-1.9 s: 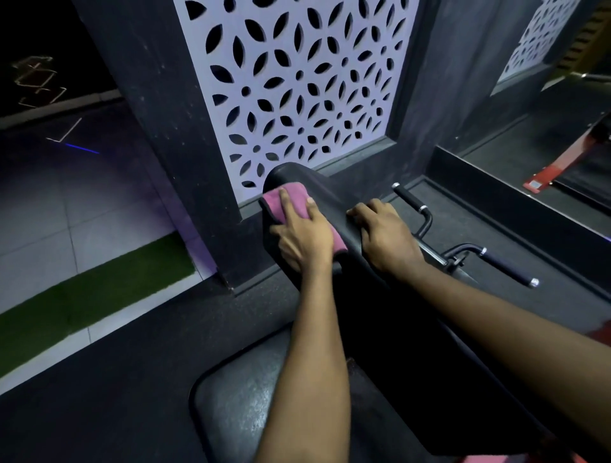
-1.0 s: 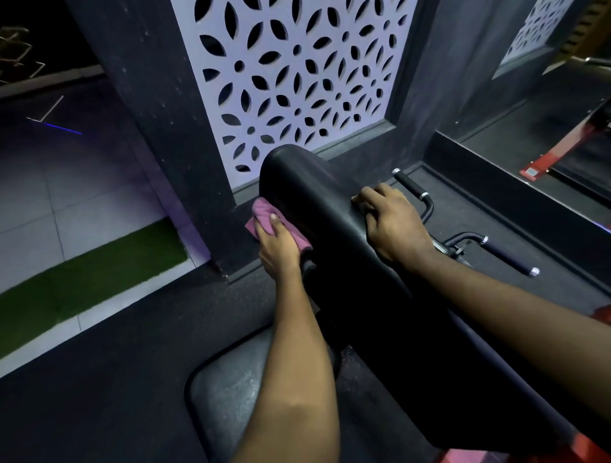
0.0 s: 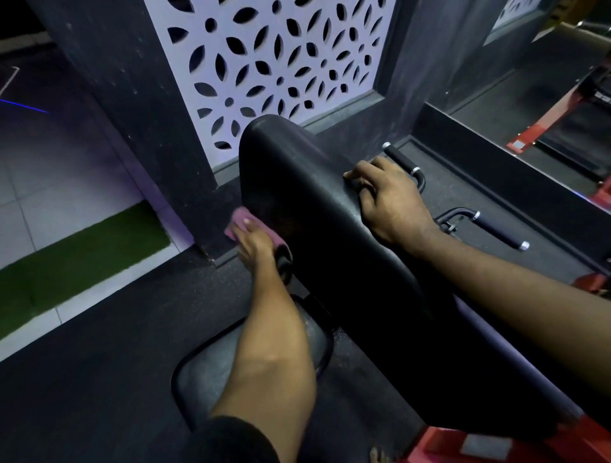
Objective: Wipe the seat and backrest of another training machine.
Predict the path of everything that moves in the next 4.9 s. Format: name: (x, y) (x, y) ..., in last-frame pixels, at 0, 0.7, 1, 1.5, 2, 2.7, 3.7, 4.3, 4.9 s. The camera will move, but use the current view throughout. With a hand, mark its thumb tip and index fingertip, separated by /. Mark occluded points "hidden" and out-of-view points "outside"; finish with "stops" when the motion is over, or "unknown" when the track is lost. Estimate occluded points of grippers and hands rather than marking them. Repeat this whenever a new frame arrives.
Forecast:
pink cleaning cloth: (256, 231) (280, 264) (272, 253) (230, 346) (251, 386) (269, 319) (279, 384) (441, 353) (500, 387)
left hand: (242, 221)/(231, 224) (262, 246)/(258, 258) (259, 240)/(246, 234) (230, 326)/(203, 312) (261, 373)/(238, 350) (275, 311)/(265, 295) (281, 370)/(275, 341) (439, 344)/(398, 303) (507, 384)/(466, 349)
right hand: (366, 188)/(348, 179) (366, 186)/(348, 179) (368, 187)/(349, 179) (365, 195)/(357, 188) (318, 367)/(314, 358) (333, 381)/(331, 363) (341, 381)/(327, 359) (563, 324)/(534, 299) (569, 345)/(549, 336)

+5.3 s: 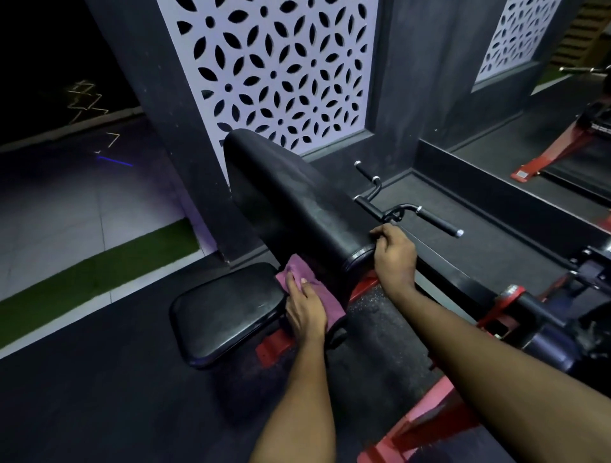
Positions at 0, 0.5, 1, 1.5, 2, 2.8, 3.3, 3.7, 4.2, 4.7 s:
pink cleaning cloth: (310, 289) (308, 297) (298, 270) (349, 318) (349, 286) (329, 315) (327, 323) (362, 274) (335, 319) (314, 322)
left hand: (302, 279)/(289, 271) (306, 285)/(293, 271) (282, 251)/(284, 227) (284, 236)/(300, 237) (323, 246)/(350, 225) (326, 251)/(353, 233) stops
right hand: (384, 240)/(371, 234) (384, 241)/(371, 236) (295, 272)/(317, 251) (334, 317)/(394, 321) (332, 298)/(372, 283) (327, 319)/(355, 300) (320, 327)/(348, 313) (352, 295)/(387, 267) (335, 323)/(365, 308) (318, 325)/(339, 331)

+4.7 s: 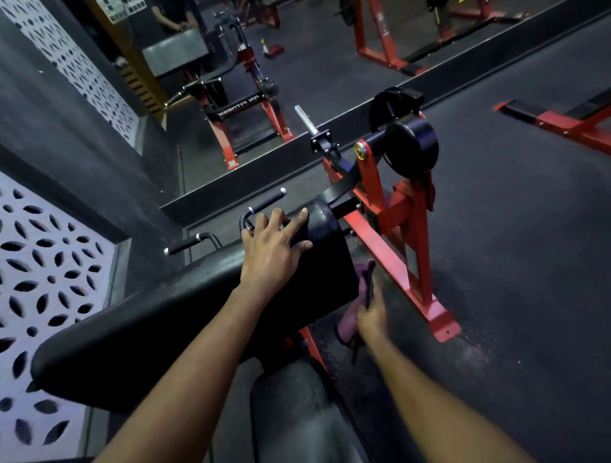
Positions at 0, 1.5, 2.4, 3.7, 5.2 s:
pink cleaning cloth: (355, 307) (303, 334) (284, 356) (205, 406) (159, 409)
left hand: (308, 241)/(301, 210) (228, 282)/(236, 255) (226, 281)/(237, 254) (84, 331)/(97, 317) (46, 358)/(74, 320)
right hand: (360, 302)/(367, 282) (309, 331)/(341, 317) (296, 340)/(301, 322) (217, 393)/(227, 372) (157, 404)/(177, 388)

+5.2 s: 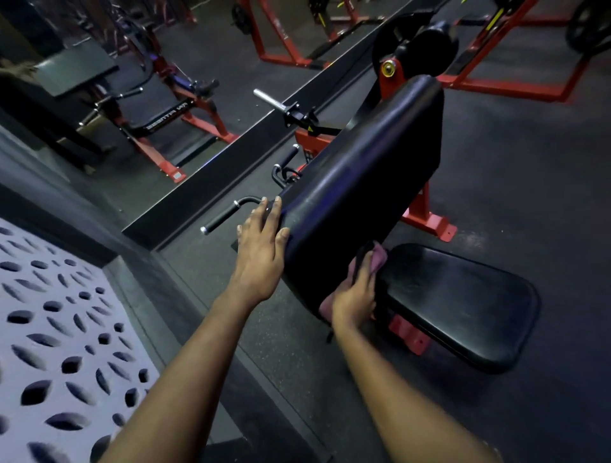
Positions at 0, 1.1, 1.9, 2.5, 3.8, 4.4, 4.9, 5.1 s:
pink cleaning cloth: (355, 282) (295, 354) (290, 300) (289, 299) (324, 312) (272, 181) (369, 123) (364, 137)
left hand: (285, 226)/(278, 200) (263, 326)/(272, 323) (301, 297)/(267, 301) (304, 300)/(274, 298) (286, 303)/(268, 297) (195, 245)/(211, 251) (258, 225)/(254, 231) (263, 225)/(256, 227)
right hand: (348, 282)/(370, 251) (304, 350)/(288, 330) (312, 228)/(291, 208) (315, 228)/(294, 208) (314, 228)/(297, 211) (282, 193)/(276, 170) (365, 138)/(366, 117) (340, 157)/(342, 140)

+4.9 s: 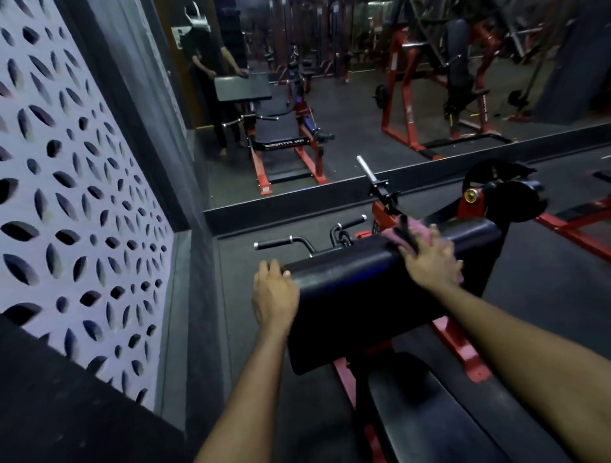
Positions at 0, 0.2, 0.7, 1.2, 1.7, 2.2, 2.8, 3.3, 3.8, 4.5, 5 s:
pink cleaning cloth: (412, 239) (400, 248) (482, 214) (452, 228) (430, 227) (450, 226) (433, 234) (404, 237) (401, 232) (441, 224) (378, 244)
left hand: (284, 272)/(279, 273) (287, 273)/(282, 271) (366, 268)/(350, 260) (364, 268)/(351, 262) (361, 263)/(353, 259) (383, 246)/(369, 251) (386, 245)/(370, 249) (388, 246)/(371, 249) (386, 249)/(371, 250) (363, 249)/(352, 258) (351, 262)/(331, 276)
right hand: (402, 249)/(414, 232) (373, 253)/(383, 241) (479, 225)/(474, 216) (448, 214)/(444, 210) (434, 235)/(412, 227) (447, 222)/(424, 219) (424, 224)/(403, 227) (400, 228)/(385, 234) (399, 227)/(392, 235) (440, 216)/(409, 222) (373, 241)/(351, 241)

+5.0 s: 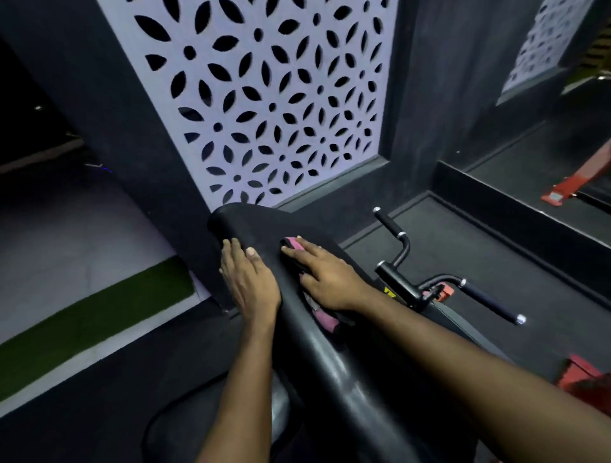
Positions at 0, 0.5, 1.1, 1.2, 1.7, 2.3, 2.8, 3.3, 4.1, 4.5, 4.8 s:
pink cleaning cloth: (310, 286) (299, 264) (270, 233) (270, 225) (291, 222) (313, 231) (308, 231) (312, 245) (331, 249) (297, 250) (330, 301)
left hand: (245, 250)/(231, 240) (234, 252)/(231, 241) (235, 240)/(229, 229) (236, 238)/(225, 224) (236, 236)/(225, 220) (235, 236)/(225, 221) (235, 236)/(226, 221) (238, 238)/(225, 223) (237, 237)/(226, 221) (238, 237)/(230, 226) (249, 256)/(245, 242)
right hand: (305, 276)/(285, 246) (290, 273)/(274, 244) (265, 236)/(246, 217) (263, 224)/(247, 207) (284, 227)/(273, 210) (310, 216)/(311, 215) (312, 224)/(305, 219) (297, 237)/(297, 223) (328, 234)/(322, 222) (296, 239)/(276, 219) (334, 313)/(300, 279)

